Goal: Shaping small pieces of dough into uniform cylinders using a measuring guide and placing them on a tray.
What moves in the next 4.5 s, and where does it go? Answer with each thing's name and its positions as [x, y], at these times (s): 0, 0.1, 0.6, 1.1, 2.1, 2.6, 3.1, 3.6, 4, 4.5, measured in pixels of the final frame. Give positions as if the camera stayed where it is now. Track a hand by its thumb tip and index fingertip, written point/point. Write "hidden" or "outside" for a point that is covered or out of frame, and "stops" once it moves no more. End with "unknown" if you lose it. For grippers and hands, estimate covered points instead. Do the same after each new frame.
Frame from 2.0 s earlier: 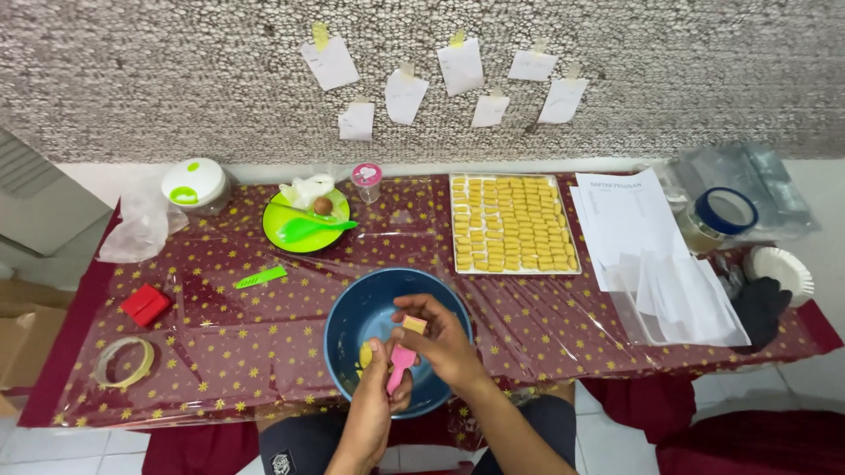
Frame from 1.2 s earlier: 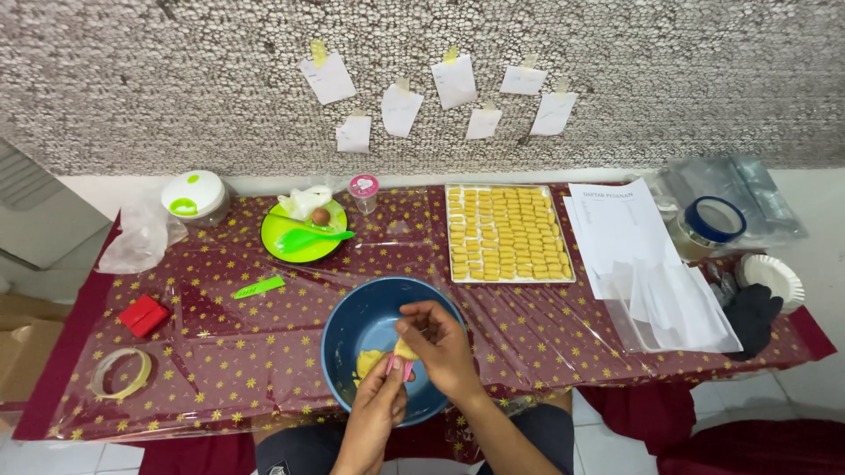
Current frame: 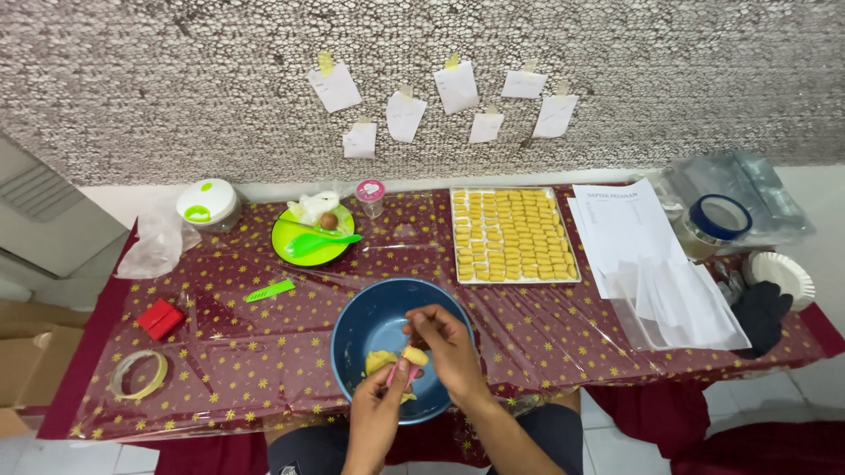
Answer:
pink plastic dough mold: [404, 373] [398, 367] [403, 356] [404, 359] [404, 356] [355, 324] [359, 319] [393, 340] [395, 337] [386, 329]
small yellow dough piece: [415, 355] [408, 351] [416, 336] [435, 326] [460, 217] [460, 218] [460, 218] [460, 218] [460, 218] hidden
large lump of yellow dough: [380, 364] [380, 364] [380, 364] [380, 364] [380, 364] [380, 364] [387, 366] [395, 371] [400, 388] [391, 378]
left hand: [404, 360]/[422, 370] [398, 357]/[417, 368] [404, 359]/[411, 358] [399, 358]/[411, 366] [403, 356]/[412, 359] [355, 327]/[361, 321] [359, 324]/[350, 301] [390, 386]/[399, 370] [391, 367]/[397, 361] [389, 365]/[400, 356]
right hand: [415, 318]/[405, 319] [412, 327]/[407, 323] [421, 336]/[413, 327] [445, 316]/[424, 320] [465, 217]/[459, 212] [414, 276]/[408, 272] [406, 389]/[410, 382] [404, 384]/[400, 378] [418, 394]/[412, 390] [415, 366]/[414, 366]

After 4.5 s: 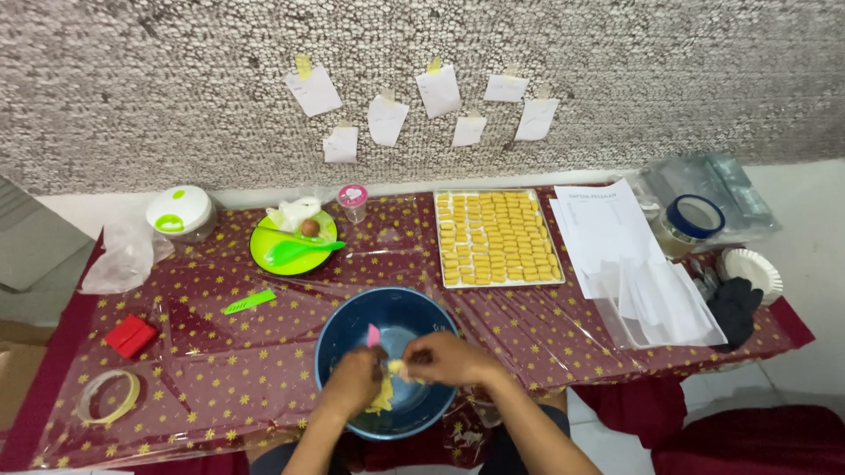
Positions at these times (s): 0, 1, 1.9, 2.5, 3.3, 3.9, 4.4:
pink plastic dough mold: [374, 339] [355, 331] [375, 360] [356, 333] [413, 351] [422, 344] [368, 320]
small yellow dough piece: [396, 365] [405, 355] [429, 354] [374, 379] hidden hidden hidden
left hand: [378, 376]/[389, 366] [392, 354]/[382, 350] [375, 386]/[391, 376] [327, 342]/[378, 321] [321, 345]/[353, 306] [365, 342]/[382, 313] [340, 338]/[376, 304]
right hand: [405, 378]/[403, 377] [396, 361]/[397, 356] [428, 350]/[415, 348] [375, 394]/[377, 375] [359, 401]/[326, 322] [361, 433]/[329, 338] [363, 421]/[326, 335]

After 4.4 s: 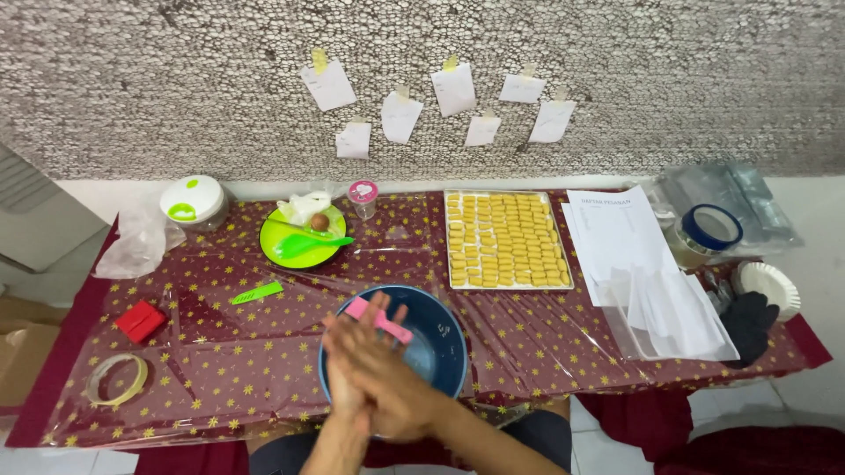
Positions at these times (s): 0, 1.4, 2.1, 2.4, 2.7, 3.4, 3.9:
pink plastic dough mold: [374, 317] [416, 349] [393, 332] [396, 332] [411, 347] [351, 322] [378, 336]
small yellow dough piece: hidden hidden hidden hidden hidden [351, 374] [397, 350]
left hand: [345, 333]/[382, 301] [363, 334]/[377, 305] [347, 358]/[371, 315] [325, 324]/[380, 292] [363, 364]/[390, 317] [321, 324]/[361, 298] [378, 358]/[362, 317]
right hand: [364, 419]/[331, 330] [351, 420]/[330, 348] outside/[312, 374] [360, 462]/[319, 359] [369, 473]/[326, 352] [357, 384]/[353, 364] [400, 360]/[394, 342]

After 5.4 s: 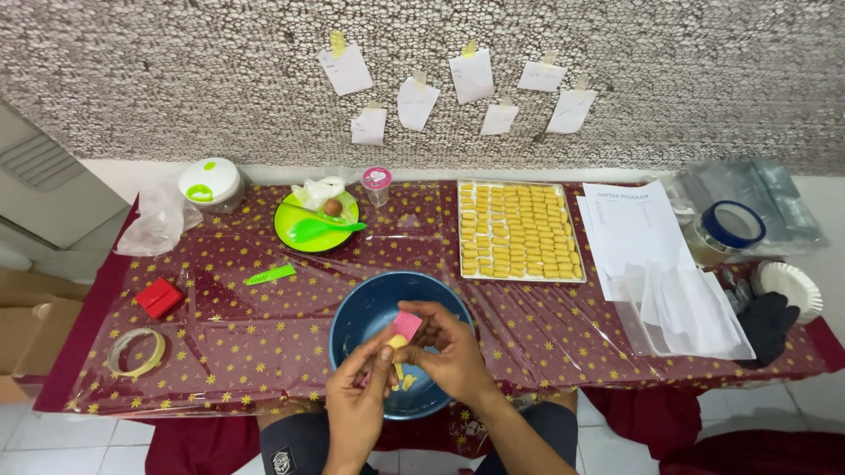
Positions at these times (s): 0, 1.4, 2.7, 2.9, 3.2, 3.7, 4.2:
pink plastic dough mold: [404, 330] [405, 340] [390, 353] [393, 346] [394, 351] stops
left hand: [389, 353]/[384, 322] [402, 361]/[402, 341] [401, 349]/[408, 337] [399, 349]/[405, 335] [401, 349]/[409, 339] [401, 350]/[408, 340] [389, 356]/[400, 349]
right hand: [392, 356]/[398, 309] [401, 347]/[399, 313] [399, 334]/[398, 335] [404, 332]/[396, 325] [402, 331]/[401, 334] [405, 326]/[405, 341] [398, 332]/[400, 346]

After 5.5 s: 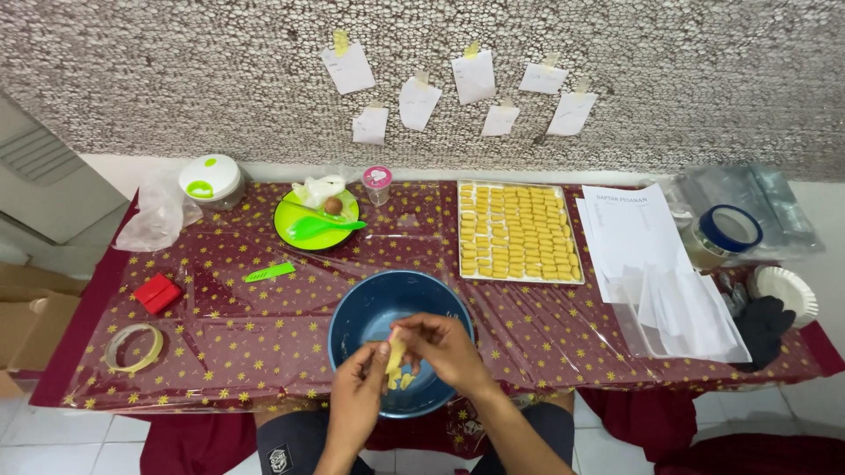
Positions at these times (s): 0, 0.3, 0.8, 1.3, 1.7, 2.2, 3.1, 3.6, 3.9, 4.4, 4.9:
small yellow dough piece: [395, 351] [385, 339] [388, 336] [392, 345] [393, 343] [392, 339] [399, 339] [400, 340] [408, 335] [407, 349] [410, 345]
left hand: [385, 348]/[400, 356] [369, 337]/[390, 340] [378, 331]/[400, 321] [384, 332]/[408, 338] [381, 332]/[409, 340] [370, 339]/[407, 337] [374, 342]/[404, 335] [375, 342]/[402, 357] [374, 342]/[409, 341] [391, 345]/[411, 356] [393, 344]/[412, 361]
right hand: [401, 334]/[390, 330] [406, 332]/[395, 309] [383, 356]/[388, 319] [384, 361]/[388, 326] [381, 370]/[385, 323] [381, 362]/[388, 313] [390, 348]/[397, 316] [398, 336]/[399, 320] [393, 343]/[399, 316] [402, 334]/[405, 316] [403, 328]/[404, 316]

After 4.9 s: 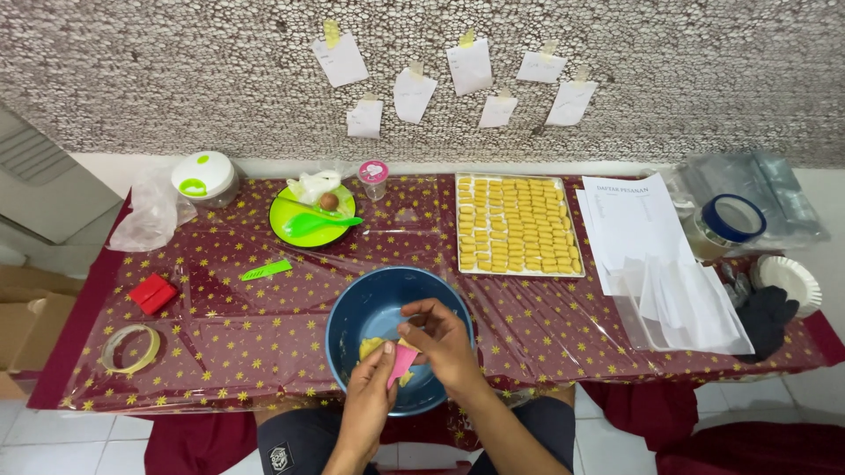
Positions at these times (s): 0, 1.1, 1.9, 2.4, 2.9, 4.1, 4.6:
pink plastic dough mold: [401, 360] [400, 351] [403, 342] [410, 331] [406, 323] [383, 317] [386, 315]
small yellow dough piece: [408, 343] [404, 334] [472, 217] [467, 197] [469, 196] hidden hidden
large lump of yellow dough: [371, 350] [371, 350] [371, 350] [371, 350] [371, 350] [392, 369] [392, 373]
left hand: [391, 343]/[411, 360] [393, 347]/[413, 348] [395, 336]/[413, 346] [402, 324]/[418, 327] [396, 318]/[413, 323] [390, 363]/[389, 343] [387, 355]/[389, 341]
right hand: [401, 326]/[402, 314] [406, 332]/[404, 330] [468, 212]/[466, 216] [467, 197]/[463, 194] [476, 204]/[466, 192] [388, 360]/[394, 353] [393, 355]/[393, 352]

